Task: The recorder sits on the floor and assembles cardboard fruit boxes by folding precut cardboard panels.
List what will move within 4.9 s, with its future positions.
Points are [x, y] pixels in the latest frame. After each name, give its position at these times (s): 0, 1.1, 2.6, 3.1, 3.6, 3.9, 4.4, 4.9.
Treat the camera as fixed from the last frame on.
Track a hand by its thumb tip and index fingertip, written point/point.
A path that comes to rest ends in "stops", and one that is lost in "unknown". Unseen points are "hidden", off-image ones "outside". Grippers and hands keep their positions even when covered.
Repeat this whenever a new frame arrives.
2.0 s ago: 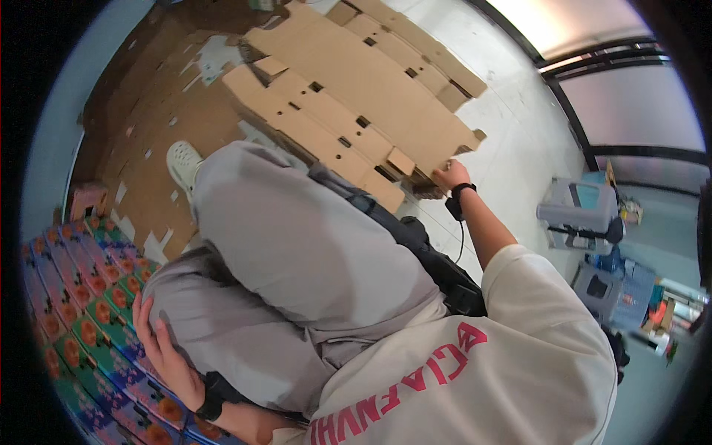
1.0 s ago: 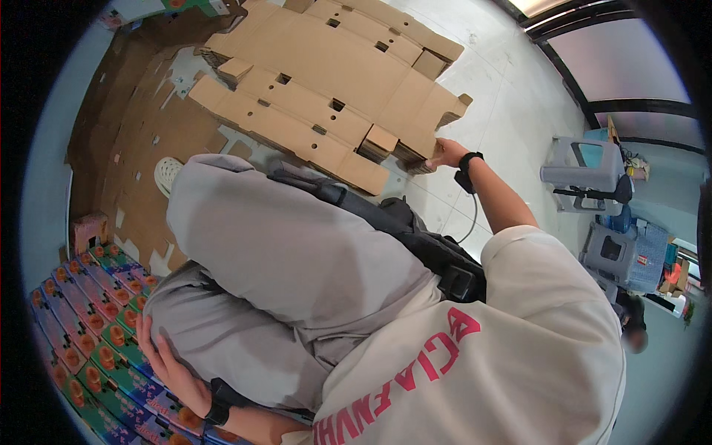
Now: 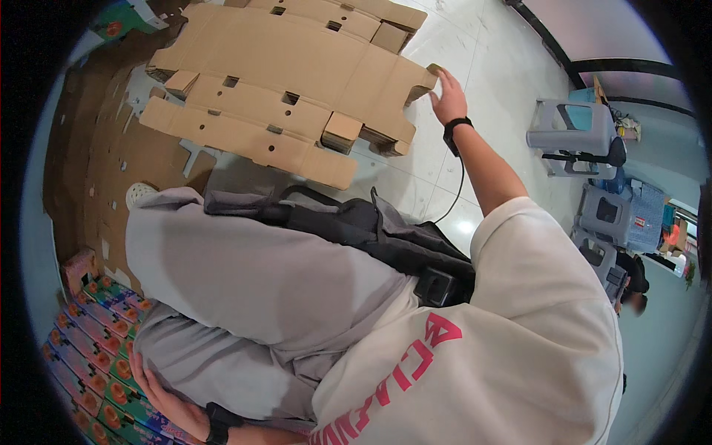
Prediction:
flat brown die-cut cardboard sheet: [291, 65] [253, 79] [263, 56] [238, 79] [309, 98] stops
left hand: [146, 370]/[136, 352] [147, 371]/[138, 353] [154, 435]/[138, 407] unknown
right hand: [424, 90]/[446, 73] [341, 139]/[352, 92] [361, 61]/[381, 47] [381, 92]/[384, 72] [389, 97]/[393, 82] [379, 97]/[381, 83] [369, 101]/[368, 92] [358, 87]/[356, 76]

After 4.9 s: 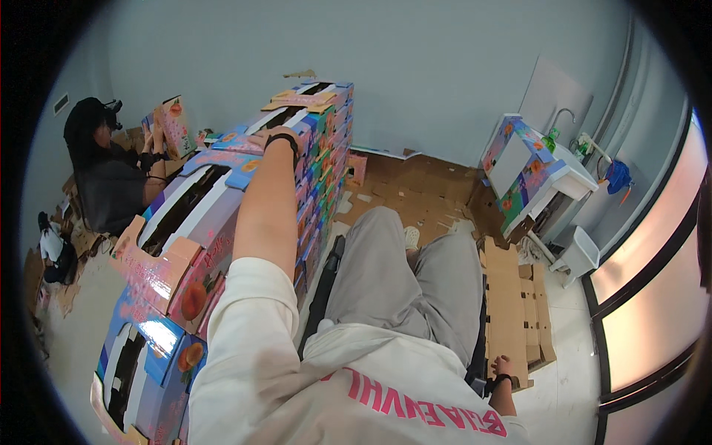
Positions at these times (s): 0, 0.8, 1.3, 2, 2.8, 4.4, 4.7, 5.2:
peach-print box with blue and yellow ends: [284, 118] [436, 240] [428, 258] [428, 259] [429, 274] [419, 285] [426, 289] [415, 298]
left hand: [299, 152]/[281, 135] [385, 286]/[414, 249] [396, 289]/[408, 268] [396, 289]/[410, 263] [384, 258]/[393, 227] [315, 232]/[318, 217] [304, 220]/[310, 212] [307, 234]/[318, 231]
right hand: [497, 357]/[501, 355] [533, 293]/[538, 283] [465, 307]/[476, 280] [474, 303]/[484, 277] [494, 287]/[494, 258] [530, 314]/[530, 318] [533, 337]/[538, 342] [516, 332]/[518, 336]

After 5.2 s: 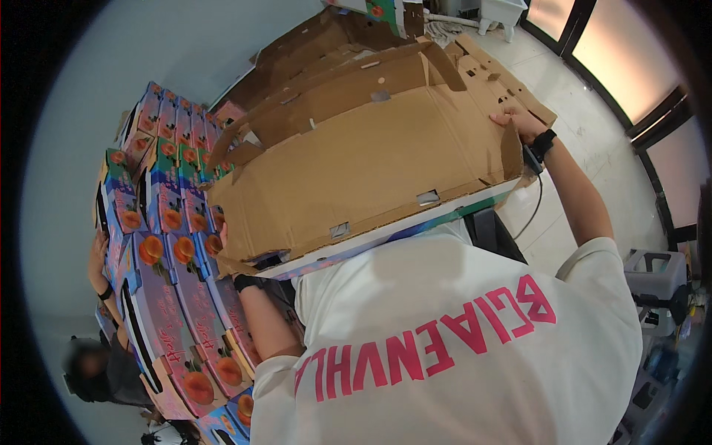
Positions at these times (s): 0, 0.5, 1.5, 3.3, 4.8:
peach-print box with blue and yellow ends: [362, 167] [441, 82] [483, 88] [460, 104] [460, 104]
peach-print box with blue and pink ends: [150, 323] [150, 323] [150, 323] [150, 323] [304, 132]
left hand: [224, 224]/[230, 210] [238, 206]/[246, 198] [247, 212]/[250, 207] [230, 207]/[225, 204] [335, 162]/[314, 117]
right hand: [490, 119]/[496, 121] [543, 120]/[541, 120] [503, 166]/[510, 166] [506, 178]/[502, 162] [483, 117]/[486, 107]

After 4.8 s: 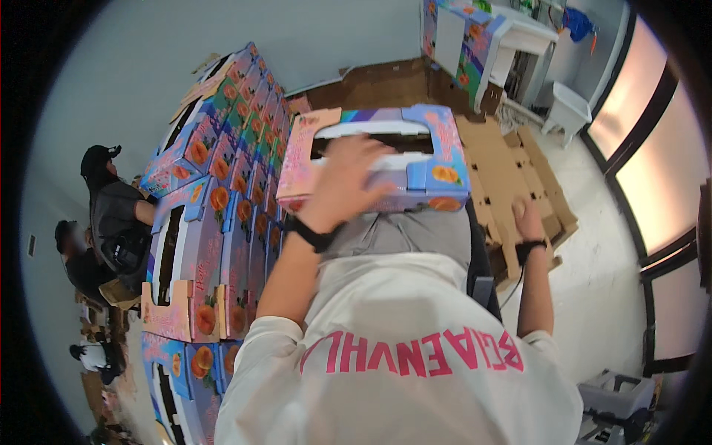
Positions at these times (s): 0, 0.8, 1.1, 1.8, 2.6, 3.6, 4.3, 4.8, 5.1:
peach-print box with blue and pink ends: [376, 156] [372, 163] [374, 164] [378, 171] [380, 173] [378, 173] [377, 173] [385, 174] [384, 173]
left hand: [384, 191]/[385, 148] [333, 201]/[331, 172] [333, 202]/[329, 172] [317, 195]/[315, 168] [334, 129]/[333, 115] [335, 144]/[332, 120] [335, 142]/[330, 118] [336, 143]/[331, 119] [311, 164]/[293, 131]
right hand: [513, 206]/[520, 199] [424, 197]/[421, 163] [428, 194]/[426, 164] [448, 188]/[438, 161] [412, 133]/[407, 115] [415, 114]/[415, 115] [416, 109]/[417, 107] [436, 90]/[441, 85] [463, 144]/[470, 131]

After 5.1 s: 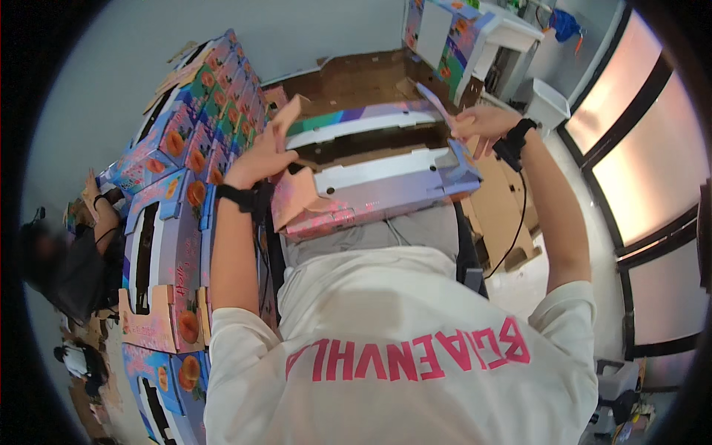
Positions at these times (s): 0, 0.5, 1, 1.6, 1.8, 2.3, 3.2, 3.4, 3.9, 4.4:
peach-print box with blue and pink ends: [373, 165] [395, 174] [412, 174] [413, 186] [409, 187] [450, 159] [489, 179] [490, 181] [486, 177] [492, 184]
left hand: [294, 155]/[274, 121] [247, 167]/[258, 170] [249, 161]/[258, 165] [255, 157]/[265, 158] [260, 161]/[270, 160] [263, 164]/[274, 156] [262, 164]/[270, 159] [263, 163]/[271, 158] [262, 164]/[269, 159] [259, 169]/[266, 162]
right hand: [453, 137]/[458, 124] [503, 157]/[516, 163] [519, 203]/[528, 211] [528, 207]/[533, 208] [512, 211]/[517, 217] [538, 217]/[528, 213] [519, 236]/[519, 242] [509, 239]/[518, 243] [510, 231]/[511, 237] [503, 240]/[514, 244]

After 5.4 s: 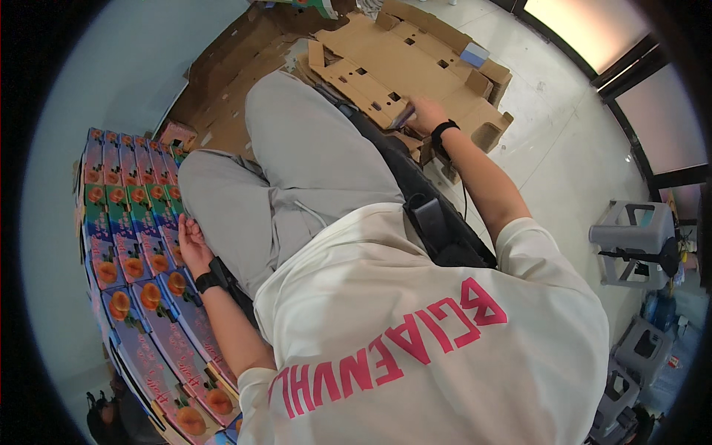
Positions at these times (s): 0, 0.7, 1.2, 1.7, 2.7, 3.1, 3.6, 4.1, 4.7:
peach-print box with blue and pink ends: [414, 80] [362, 96] stops
peach-print box with blue and yellow ends: [142, 367] [142, 367] [142, 367] [136, 406] [224, 181] [225, 179] [228, 180] [230, 181] [235, 180]
left hand: [180, 224]/[182, 214] [193, 217]/[199, 211] [161, 375]/[140, 388] [176, 401]/[160, 416] [239, 248]/[204, 228] [233, 244]/[205, 225] [236, 247]/[207, 224] [234, 248]/[208, 225] [168, 212]/[144, 190]
right hand: [411, 107]/[405, 93] [423, 153]/[413, 144] [423, 117]/[413, 111] [417, 106]/[409, 99] [361, 101]/[351, 87] [307, 177]/[273, 141] [309, 172]/[282, 139] [311, 169]/[283, 137] [277, 93]/[254, 70]

